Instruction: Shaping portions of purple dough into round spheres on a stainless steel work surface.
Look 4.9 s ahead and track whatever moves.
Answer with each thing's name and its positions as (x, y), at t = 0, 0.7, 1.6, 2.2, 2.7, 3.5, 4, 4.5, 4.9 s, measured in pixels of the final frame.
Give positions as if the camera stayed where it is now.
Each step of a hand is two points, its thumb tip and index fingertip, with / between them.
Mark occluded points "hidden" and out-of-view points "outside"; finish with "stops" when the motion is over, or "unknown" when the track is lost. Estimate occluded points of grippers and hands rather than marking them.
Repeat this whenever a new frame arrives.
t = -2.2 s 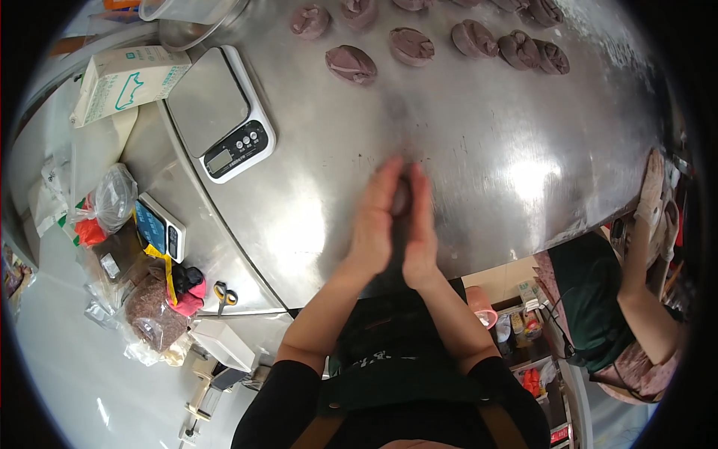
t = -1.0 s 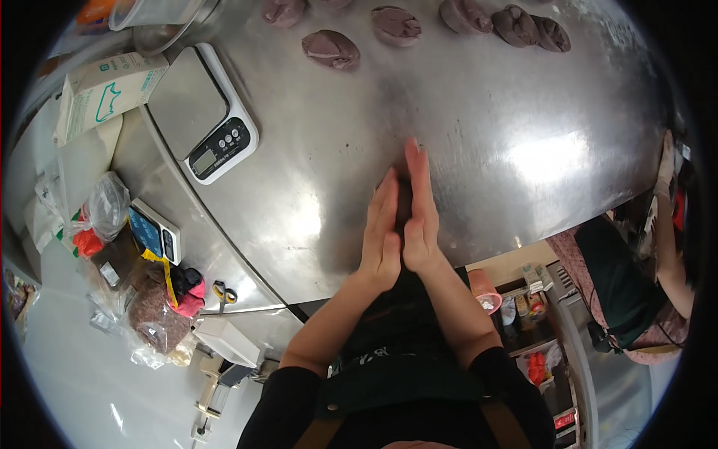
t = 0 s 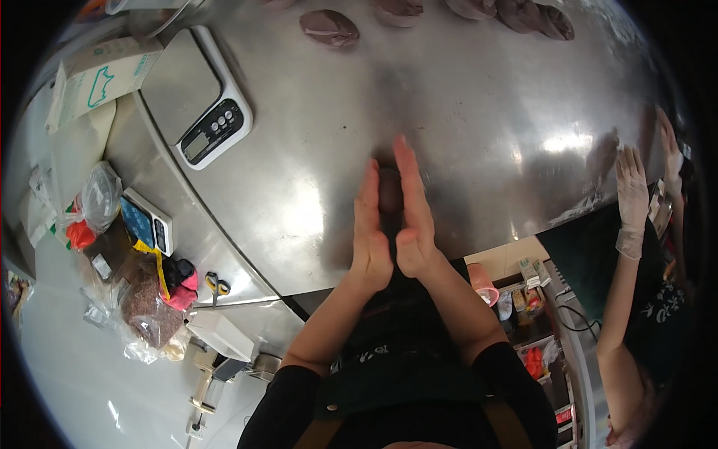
purple dough ball: (389, 191) (394, 193) (400, 196) (406, 200) (385, 188) (389, 194) (397, 204) (397, 201) (399, 190)
right hand: (412, 229)/(413, 150) (414, 222)/(424, 154) (419, 230)/(419, 158) (420, 234)/(423, 164) (408, 226)/(419, 153) (402, 207)/(402, 132) (404, 223)/(415, 155) (407, 212)/(415, 148) (404, 208)/(411, 139)

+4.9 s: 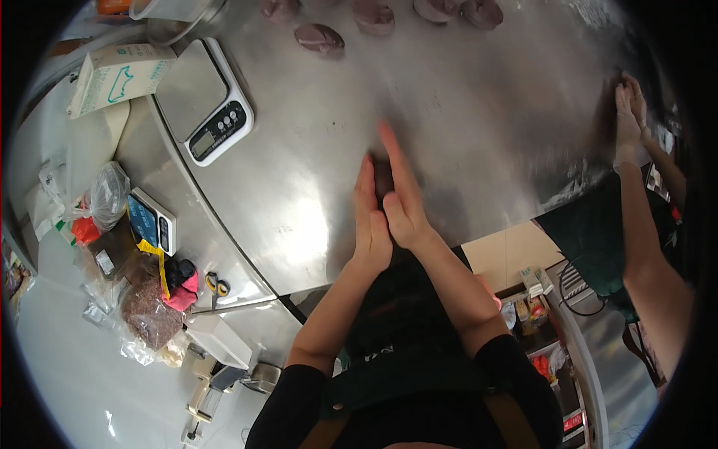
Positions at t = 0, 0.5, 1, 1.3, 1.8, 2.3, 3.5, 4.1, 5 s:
purple dough ball: (384, 178) (387, 182) (389, 188) (392, 190) (389, 194) (382, 178) (385, 186) (387, 189) (353, 162)
left hand: (372, 206)/(374, 161) (384, 208)/(381, 157) (388, 210)/(381, 154) (390, 214)/(385, 158) (373, 211)/(371, 156) (342, 197)/(356, 146) (374, 196)/(370, 153) (395, 225)/(377, 163) (319, 197)/(326, 140)
right hand: (387, 192)/(391, 132) (394, 187)/(399, 128) (394, 192)/(401, 132) (399, 190)/(405, 129) (415, 209)/(423, 150) (396, 196)/(407, 132) (397, 186)/(397, 129) (406, 186)/(393, 127) (347, 178)/(355, 118)

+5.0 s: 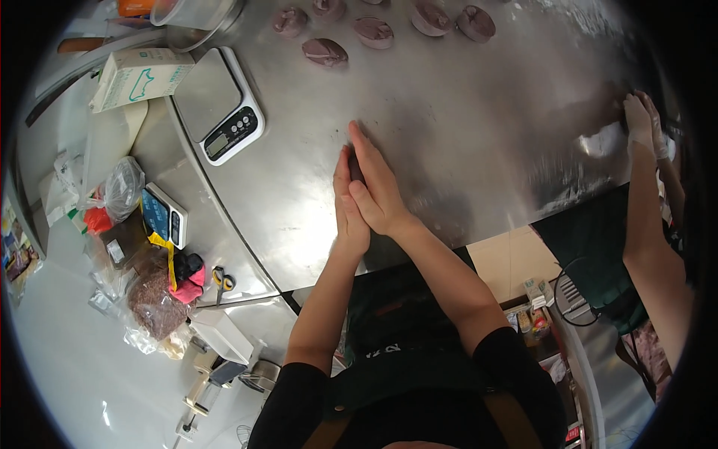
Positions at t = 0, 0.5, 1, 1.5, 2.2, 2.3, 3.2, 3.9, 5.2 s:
purple dough ball: (356, 169) (361, 173) (364, 178) (309, 153) (321, 158) (314, 159) stops
purple dough portion: (325, 53) (325, 53) (325, 53) (325, 53) (336, 51) (336, 87) (386, 157) (386, 152) (383, 150)
left hand: (321, 200)/(331, 148) (339, 185)/(356, 147) (351, 193)/(357, 156) (334, 185)/(316, 148) (337, 175)/(313, 133) (328, 170)/(295, 135) (387, 198)/(390, 159) (376, 205)/(378, 158) (370, 173)/(357, 137)
right hand: (349, 184)/(358, 129) (383, 194)/(389, 147) (378, 182)/(384, 137) (306, 168)/(312, 119) (330, 73)/(320, 44) (336, 103)/(325, 70) (404, 203)/(398, 167) (396, 197)/(387, 153) (405, 151)/(402, 129)

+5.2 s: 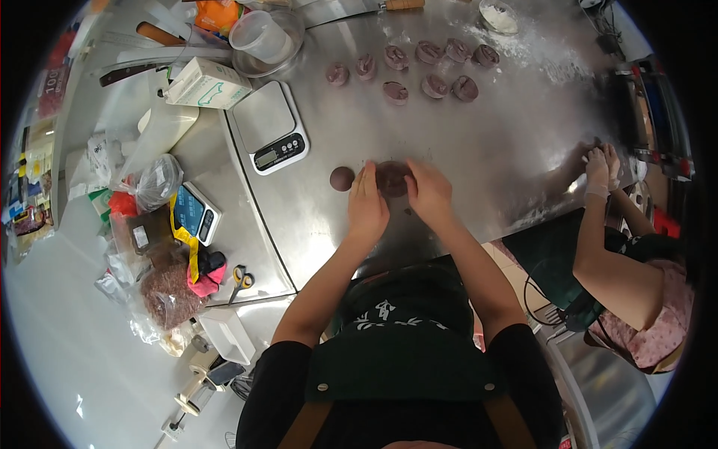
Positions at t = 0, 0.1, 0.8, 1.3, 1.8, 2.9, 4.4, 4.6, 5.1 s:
purple dough portion: (393, 178) (394, 178) (413, 186) (412, 186) (408, 184) (405, 202) (397, 209) stops
left hand: (381, 196)/(375, 167) (385, 187)/(375, 163) (407, 217)/(408, 211) (405, 190)/(396, 175) (400, 191)/(395, 168) (397, 200)/(395, 183) (392, 224)/(390, 207) (386, 223)/(389, 210) (394, 221)/(392, 201)
right hand: (408, 181)/(407, 164) (407, 174)/(406, 161) (424, 183)/(426, 179) (424, 185)/(431, 178) (411, 194)/(428, 181) (419, 190)/(416, 184) (401, 168)/(402, 162) stops

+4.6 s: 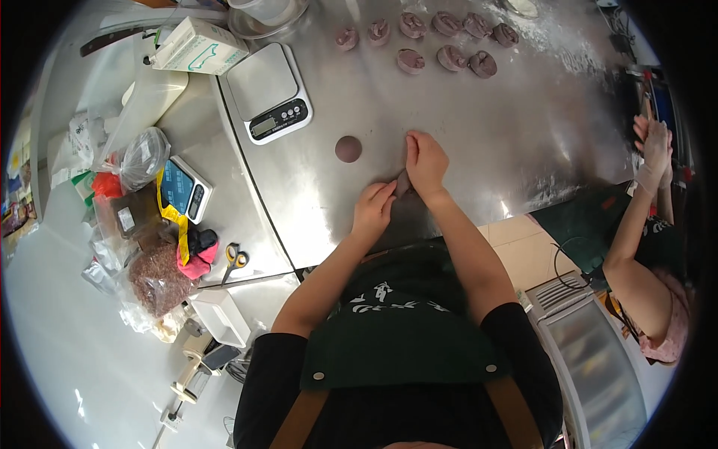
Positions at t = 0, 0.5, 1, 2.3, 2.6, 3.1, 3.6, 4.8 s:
purple dough portion: (403, 183) (405, 180) (408, 172) (405, 188) (407, 188) (413, 197) (412, 177) (415, 182)
left hand: (391, 198)/(394, 184) (399, 196)/(399, 175) (404, 191)/(405, 166) (400, 220)/(397, 182) (398, 209)/(393, 173) (402, 231)/(399, 191) (404, 210)/(396, 167) (404, 211)/(400, 168)
right hand: (410, 142)/(410, 137) (412, 145)/(412, 139) (422, 149)/(423, 140) (416, 158)/(418, 149) (428, 161)/(429, 151) (436, 174)/(438, 164) (442, 148)/(442, 141) (444, 159)/(445, 151)

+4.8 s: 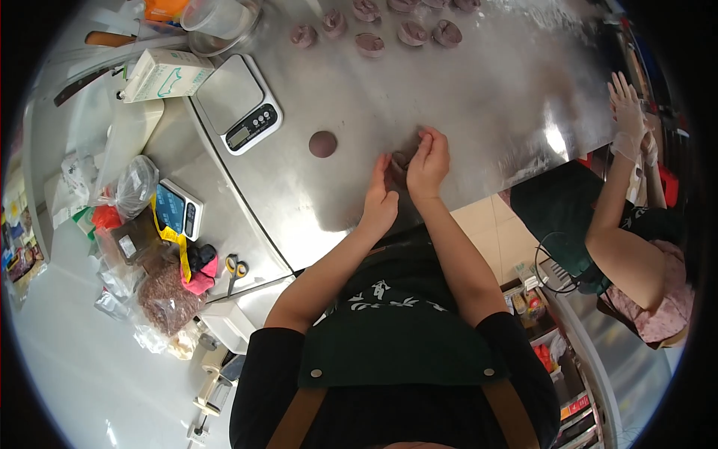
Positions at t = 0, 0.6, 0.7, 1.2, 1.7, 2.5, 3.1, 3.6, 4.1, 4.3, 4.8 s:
purple dough portion: (399, 166) (402, 175) (401, 169) (401, 157) (405, 166) (408, 173) (414, 178) (393, 165) (399, 164) (403, 164) (404, 171)
left hand: (393, 197)/(383, 155) (397, 202)/(390, 160) (398, 200)/(390, 156) (396, 201)/(386, 158) (405, 206)/(394, 164) (397, 192)/(393, 153) (401, 204)/(403, 164) (395, 194)/(383, 148) (397, 194)/(391, 153) (401, 200)/(392, 158) (399, 201)/(393, 161)
right hand: (426, 138)/(426, 130) (425, 144)/(425, 135) (428, 131)/(426, 124) (425, 127)/(423, 119) (428, 137)/(427, 128) (429, 147)/(428, 137) (435, 158)/(436, 147) (408, 121)/(408, 110) (415, 129)/(414, 118) (427, 135)/(424, 126) (426, 144)/(424, 133)

